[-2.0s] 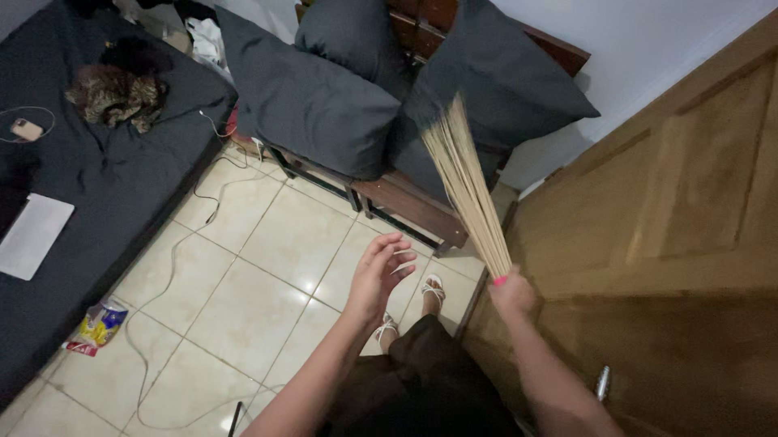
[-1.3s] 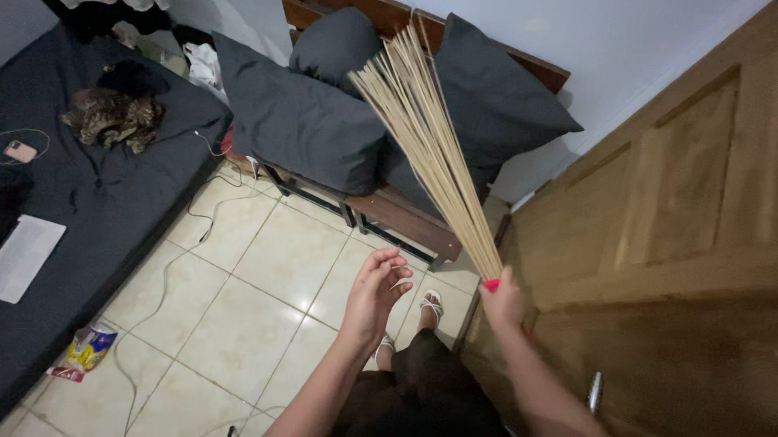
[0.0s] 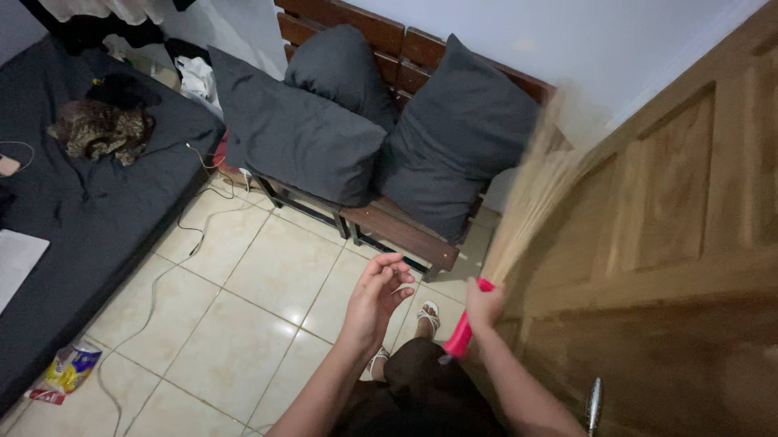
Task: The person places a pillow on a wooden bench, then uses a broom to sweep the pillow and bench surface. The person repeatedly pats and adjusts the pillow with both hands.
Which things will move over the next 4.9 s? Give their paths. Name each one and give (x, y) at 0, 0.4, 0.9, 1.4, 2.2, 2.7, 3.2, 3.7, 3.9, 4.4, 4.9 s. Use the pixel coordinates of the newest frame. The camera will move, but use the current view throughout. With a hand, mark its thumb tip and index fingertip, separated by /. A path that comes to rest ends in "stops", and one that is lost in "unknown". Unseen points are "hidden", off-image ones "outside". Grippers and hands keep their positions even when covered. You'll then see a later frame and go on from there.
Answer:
stick broom with pink handle: (513, 237) (476, 197) (483, 173) (457, 191) (461, 194) (454, 215) (474, 234) (464, 217) (475, 206) (496, 172) (496, 158)
left hand: (390, 269)/(399, 258) (388, 269)/(397, 257) (389, 266)/(399, 254) (390, 256)/(400, 242) (390, 204)/(402, 191) (395, 204)/(405, 192) (400, 207)/(409, 196) (404, 209)/(412, 197) (397, 208)/(406, 197) stops
right hand: (471, 279)/(486, 284) (485, 275)/(505, 270) (497, 260)/(518, 256) (488, 273)/(509, 270) (494, 273)/(513, 271) (492, 282)/(508, 274) (504, 270)/(513, 257) (506, 217)/(510, 205) (526, 195)/(529, 180) (533, 167)/(546, 153) (527, 145)/(547, 143)

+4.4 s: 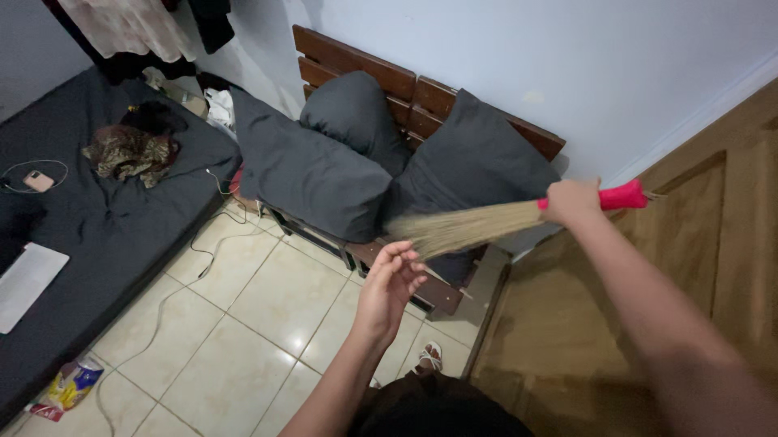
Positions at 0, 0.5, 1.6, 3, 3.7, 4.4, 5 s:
stick broom with pink handle: (504, 218) (505, 205) (500, 236) (517, 211) (502, 241) (523, 197) (520, 204)
left hand: (397, 257)/(407, 246) (400, 255)/(409, 243) (405, 254)/(414, 243) (385, 228)/(395, 215) (380, 228)/(390, 215) (355, 253)/(364, 240) (396, 269)/(404, 260)
right hand: (542, 216)/(556, 203) (537, 195)/(558, 194) (538, 217)/(555, 194) (559, 199)/(580, 194) (563, 205)/(567, 189) (564, 191)/(578, 183) (554, 203)/(572, 190)

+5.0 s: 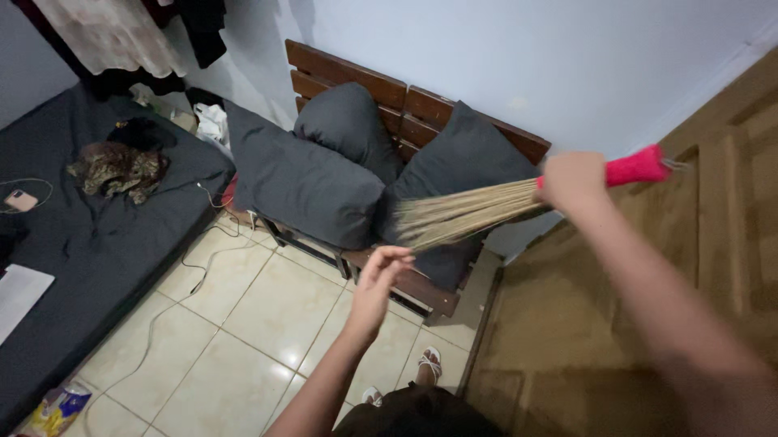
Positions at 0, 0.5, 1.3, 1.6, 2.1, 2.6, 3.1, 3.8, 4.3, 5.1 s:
stick broom with pink handle: (511, 200) (370, 294) (390, 252) (392, 243) (387, 238) (381, 241) (373, 227) (374, 217) (375, 213) (367, 222)
dark gray pillow with open seam: (474, 168) (474, 168) (474, 168) (474, 168) (458, 186) (443, 167) (443, 167) (454, 190) (448, 190) (463, 183)
left hand: (401, 261)/(408, 252) (443, 283)/(439, 227) (398, 253)/(392, 211) (409, 237)/(402, 199) (420, 229)/(414, 190) (406, 233)/(400, 194) (405, 211)/(397, 174) (396, 199)/(381, 164) (402, 196)/(390, 161) (393, 209)/(381, 171)
right hand: (542, 197)/(558, 185) (441, 257)/(446, 240) (474, 150)/(504, 125) (458, 169)/(467, 144) (483, 198)/(509, 181) (482, 186)/(488, 191) (477, 165)/(502, 144) (409, 205)/(408, 174) (429, 203)/(443, 186) (421, 190)/(430, 165)

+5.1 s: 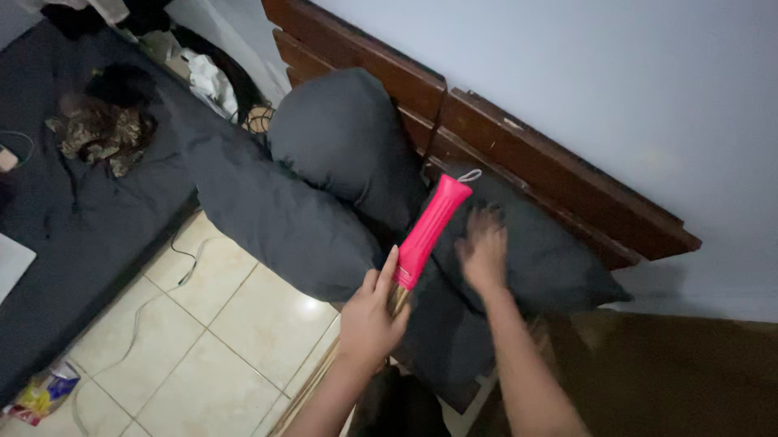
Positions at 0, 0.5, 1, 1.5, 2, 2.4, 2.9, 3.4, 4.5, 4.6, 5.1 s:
stick broom with pink handle: (359, 334) (340, 339) (337, 354) (346, 360) (350, 366) (348, 356) (349, 341) (353, 337) (390, 328) (394, 328) (400, 325)
dark gray pillow with open seam: (523, 249) (523, 249) (523, 249) (523, 249) (523, 249) (523, 249) (523, 249) (523, 249) (499, 244) (509, 252) (509, 252)
left hand: (405, 303)/(392, 246) (387, 306)/(373, 253) (390, 310)/(377, 260) (396, 318)/(383, 269) (402, 324)/(392, 274) (396, 318)/(380, 268) (388, 305)/(373, 252) (396, 300)/(383, 246) (427, 305)/(417, 245) (431, 309)/(423, 247) (440, 305)/(438, 245)
right hand: (461, 238)/(480, 205) (394, 288)/(402, 261) (411, 306)/(430, 279) (437, 324)/(455, 299) (461, 331)/(479, 317) (410, 310)/(432, 285) (426, 257)/(447, 240) (483, 234)/(527, 220) (460, 284)/(486, 268) (488, 262)/(512, 249) (525, 273)/(535, 263)

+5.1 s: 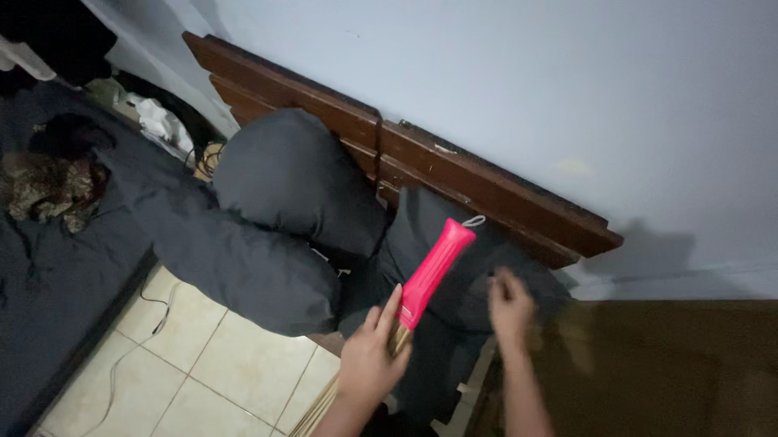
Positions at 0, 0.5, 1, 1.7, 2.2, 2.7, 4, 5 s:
stick broom with pink handle: (367, 367) (366, 365) (349, 375) (294, 401) (290, 420) (283, 428) (291, 433) outside
dark gray pillow with open seam: (462, 267) (462, 267) (462, 267) (462, 267) (462, 267) (462, 267) (477, 297) (420, 323)
left hand: (406, 339)/(396, 283) (403, 335)/(391, 280) (380, 341)/(360, 287) (326, 364)/(298, 312) (319, 371)/(296, 322) (318, 378)/(291, 330) (330, 391)/(311, 336) (281, 405)/(249, 346)
right hand: (494, 285)/(503, 273) (495, 254)/(519, 240) (450, 260)/(484, 240) (380, 342)/(387, 308) (358, 352)/(367, 316) (348, 353)/(364, 317) (451, 273)/(497, 250) (494, 332)/(484, 325)

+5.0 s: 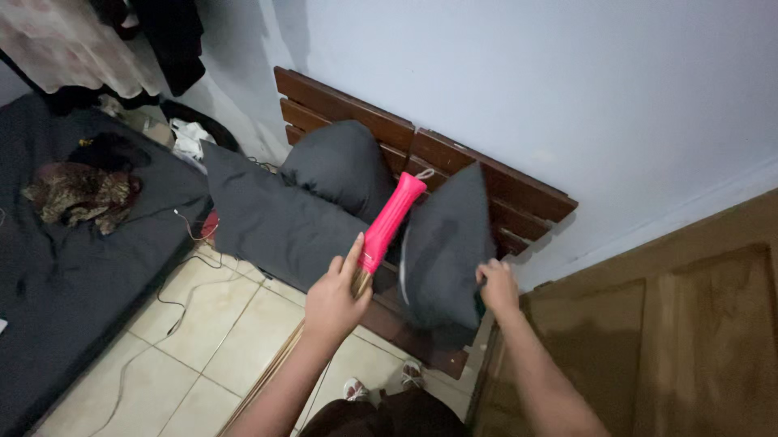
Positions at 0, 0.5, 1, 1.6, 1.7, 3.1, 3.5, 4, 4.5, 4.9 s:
stick broom with pink handle: (322, 318) (298, 328) (317, 308) (370, 292) (373, 294) (365, 323) (359, 328) (356, 339) (280, 394) (375, 194)
dark gray pillow with open seam: (447, 252) (406, 228) (442, 230) (465, 199) (466, 213) stops
left hand: (368, 284)/(360, 232) (336, 298)/(320, 246) (350, 281)/(336, 231) (394, 276)/(382, 228) (395, 276)/(383, 230) (386, 303)/(368, 259) (378, 306)/(361, 263) (376, 319)/(362, 273) (391, 342)/(379, 306) (435, 296)/(434, 282)
right hand: (489, 283)/(482, 279) (366, 265)/(416, 234) (483, 233)/(484, 209) (450, 262)/(435, 231) (442, 246)/(429, 221) (423, 297)/(411, 275) (418, 299)/(408, 278) (419, 293)/(419, 275) (399, 340)/(385, 294) (384, 302)/(383, 280)

